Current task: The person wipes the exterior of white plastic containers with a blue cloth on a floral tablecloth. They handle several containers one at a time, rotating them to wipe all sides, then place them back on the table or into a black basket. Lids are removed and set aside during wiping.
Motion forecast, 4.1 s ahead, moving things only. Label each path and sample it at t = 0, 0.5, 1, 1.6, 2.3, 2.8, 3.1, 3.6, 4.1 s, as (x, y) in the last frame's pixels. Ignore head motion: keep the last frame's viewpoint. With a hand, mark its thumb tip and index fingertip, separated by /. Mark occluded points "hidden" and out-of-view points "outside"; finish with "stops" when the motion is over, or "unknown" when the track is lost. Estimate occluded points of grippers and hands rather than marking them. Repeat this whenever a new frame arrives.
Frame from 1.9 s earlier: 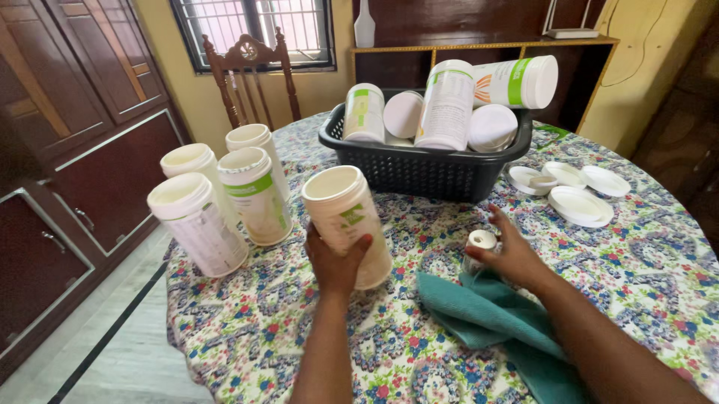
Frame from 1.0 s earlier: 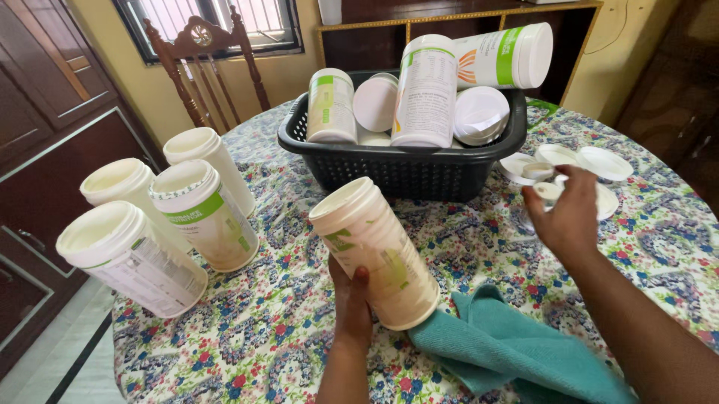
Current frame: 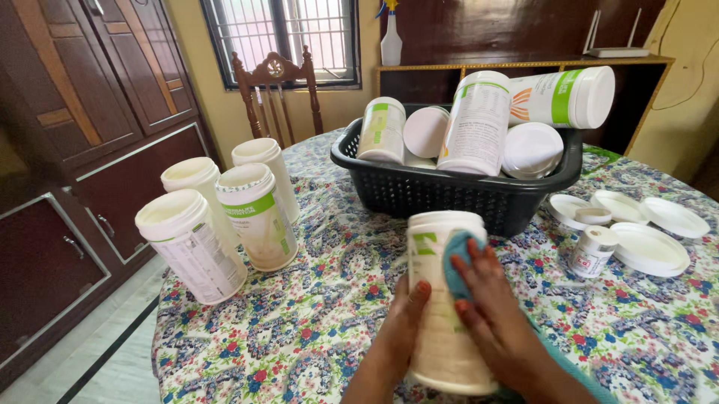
ribbed cream container with worn label: (448, 301) (489, 282) (457, 276) (470, 281) (478, 286) (474, 287) (470, 285) (465, 285) (492, 290)
teal cloth: (461, 264) (550, 357) (549, 358) (555, 363) (556, 362) (554, 367) (548, 364) (541, 362) (542, 369)
left hand: (420, 285)/(427, 271) (373, 266)/(439, 266) (396, 277)/(388, 264) (434, 306)/(392, 258) (451, 326)/(405, 260) (436, 315)/(395, 262) (434, 322)/(395, 258) (446, 326)/(398, 248) (428, 297)/(461, 278)
right hand: (458, 304)/(455, 258) (605, 239)/(580, 268) (538, 264)/(527, 244) (555, 256)/(535, 265) (563, 248)/(544, 258) (563, 256)/(542, 263) (558, 257)/(534, 265) (542, 262)/(521, 270) (553, 254)/(564, 225)

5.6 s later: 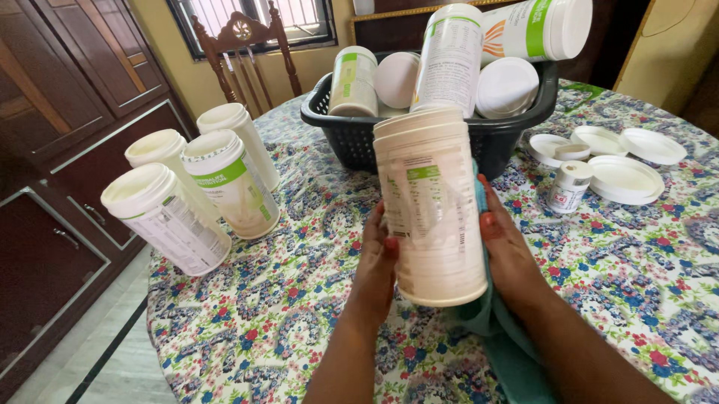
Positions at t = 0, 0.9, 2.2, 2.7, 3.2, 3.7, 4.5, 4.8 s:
ribbed cream container with worn label: (431, 209) (428, 207) (402, 233) (445, 257) (491, 287) (446, 274) (386, 210) (383, 209)
teal cloth: (500, 331) (491, 321) (473, 308) (501, 282) (489, 172) (508, 297) (471, 313) (495, 319)
left hand: (386, 243)/(385, 208) (387, 239)/(356, 203) (367, 241)/(402, 222) (389, 240)/(408, 209) (433, 263)/(459, 232) (416, 252)/(410, 221) (414, 249)/(322, 228) (402, 245)/(350, 215)
right hand: (487, 215)/(475, 185) (479, 219)/(454, 195) (477, 233)/(458, 199) (495, 200)/(498, 201) (542, 188)/(507, 184) (495, 211)/(475, 191) (485, 216)/(424, 231) (546, 179)/(552, 169)

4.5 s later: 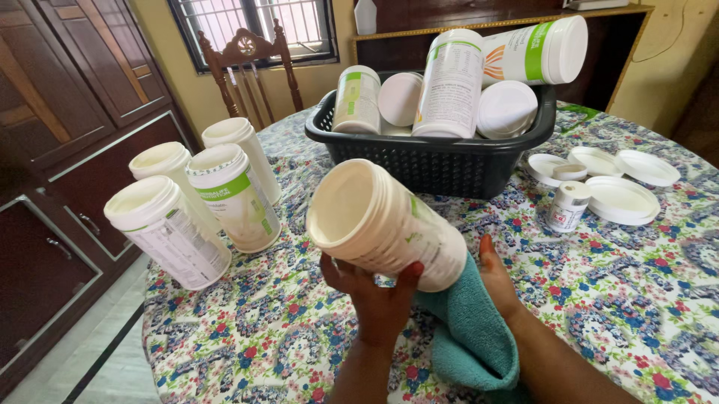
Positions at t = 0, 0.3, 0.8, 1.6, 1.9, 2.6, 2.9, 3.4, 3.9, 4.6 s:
ribbed cream container with worn label: (388, 227) (385, 226) (396, 236) (380, 231) (383, 236) (392, 242) (392, 246) (376, 233) (401, 243) (367, 236)
teal cloth: (472, 331) (496, 337) (496, 337) (496, 337) (496, 337) (496, 337) (496, 337) (496, 337) (496, 337) (478, 295)
white round lid: (621, 198) (621, 198) (621, 198) (521, 261) (500, 258) (458, 241) (450, 243) (430, 226) (458, 242) (409, 218)
left hand: (417, 266)/(325, 244) (403, 261)/(354, 231) (413, 269)/(370, 226) (403, 263)/(357, 224) (404, 269)/(368, 222) (406, 272)/(385, 224) (404, 274)/(390, 227) (396, 265)/(372, 221) (414, 272)/(394, 227) (386, 263)/(343, 221)
right hand: (484, 234)/(424, 248) (543, 199)/(549, 188) (604, 230)/(628, 207) (543, 233)/(544, 229) (489, 284)/(506, 228) (466, 268)/(474, 203) (461, 282)/(469, 203) (506, 226)/(484, 235) (467, 284)/(479, 201) (469, 262)/(473, 238)

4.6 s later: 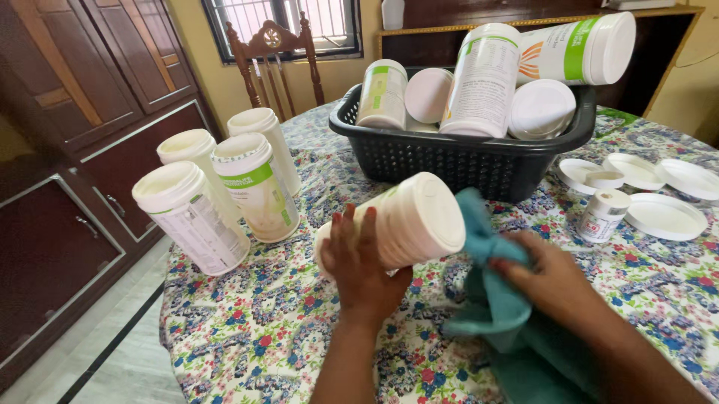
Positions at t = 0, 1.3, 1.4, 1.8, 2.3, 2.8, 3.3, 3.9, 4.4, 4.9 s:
ribbed cream container with worn label: (389, 228) (469, 258) (471, 287) (389, 243) (370, 76) (418, 57) (413, 65) stops
teal cloth: (503, 297) (527, 297) (551, 284) (451, 266) (426, 244) (422, 235) (430, 248) (418, 292) (545, 327) (579, 329)
white round lid: (437, 212) (490, 223) (491, 219) (357, 180) (325, 8) outside (427, 7) stops
white container with half-peeled label: (192, 220) (192, 220) (192, 220) (192, 220) (192, 220) (192, 220) (192, 220) (183, 218) (216, 233) (404, 241)
left hand: (407, 257)/(368, 210) (472, 316)/(440, 217) (467, 318)/(450, 221) (397, 238)/(386, 227) (364, 51)/(324, 79) (432, 37)/(380, 32) (352, 166)/(334, 135) (196, 215)/(112, 213) (202, 248)/(155, 200) (365, 226)/(375, 212)
right hand: (495, 262)/(499, 238) (569, 257)/(544, 201) (541, 225)/(520, 200) (455, 297)/(461, 228) (450, 273)/(449, 248) (450, 264)/(442, 256) (456, 271)/(463, 234) (402, 296)/(411, 267) (515, 262)/(523, 249) (492, 258)/(491, 254)

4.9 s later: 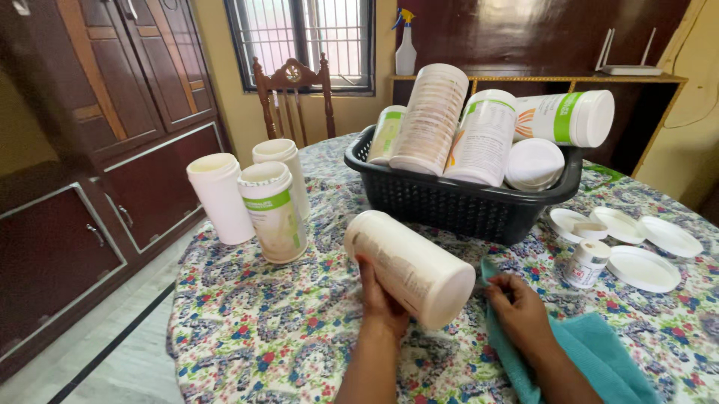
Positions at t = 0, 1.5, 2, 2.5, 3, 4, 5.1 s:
teal cloth: (567, 357) (553, 378) (549, 383) (543, 383) (540, 380) (539, 374) (538, 371)
white container with half-peeled label: (409, 267) (476, 263) (482, 274) (477, 272) (481, 276) (482, 270) (489, 275)
left hand: (376, 251)/(384, 239) (387, 256)/(435, 260) (430, 266)/(430, 265) (419, 258)/(439, 263) (423, 262)/(444, 262) (422, 262)/(432, 252) (460, 306)/(420, 240)
right hand: (490, 288)/(489, 284) (569, 267)/(555, 262) (568, 268)/(559, 273) (569, 264)/(558, 274) (569, 268)/(556, 278) (573, 265)/(556, 281) (574, 253)/(552, 264)

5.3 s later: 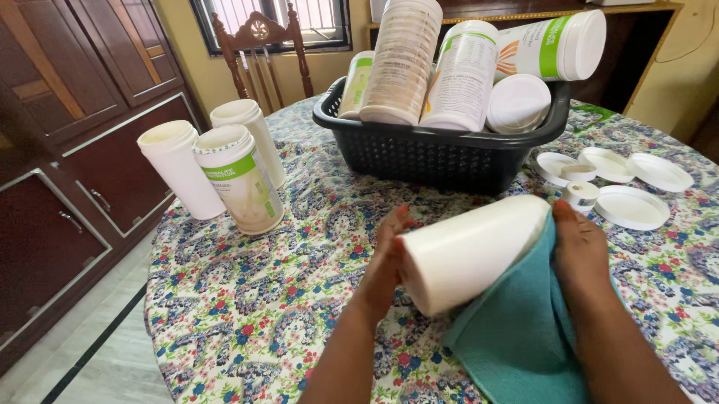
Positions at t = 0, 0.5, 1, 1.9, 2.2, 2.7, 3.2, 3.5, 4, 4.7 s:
teal cloth: (526, 331) (538, 318) (534, 321) (549, 312) (563, 304) (542, 304) (553, 310) (550, 328) (540, 313) (513, 288)
white container with half-peeled label: (472, 251) (449, 221) (484, 223) (436, 235) (499, 271) (457, 232) (479, 268) (478, 245) (450, 232) (391, 217)
left hand: (416, 251)/(402, 208) (449, 250)/(414, 211) (497, 282)/(447, 206) (452, 245)/(408, 211) (468, 274)/(458, 228) (418, 233)/(416, 204) (479, 266)/(436, 215) (444, 250)/(415, 207) (415, 235)/(424, 207) (376, 231)/(416, 223)
right hand: (561, 203)/(538, 212) (481, 233)/(487, 200) (539, 206)/(551, 177) (462, 258)/(465, 213) (546, 213)/(540, 178) (496, 239)/(484, 199) (513, 216)/(512, 182) (511, 211)/(513, 180) (506, 220)/(496, 187) (404, 284)/(396, 251)

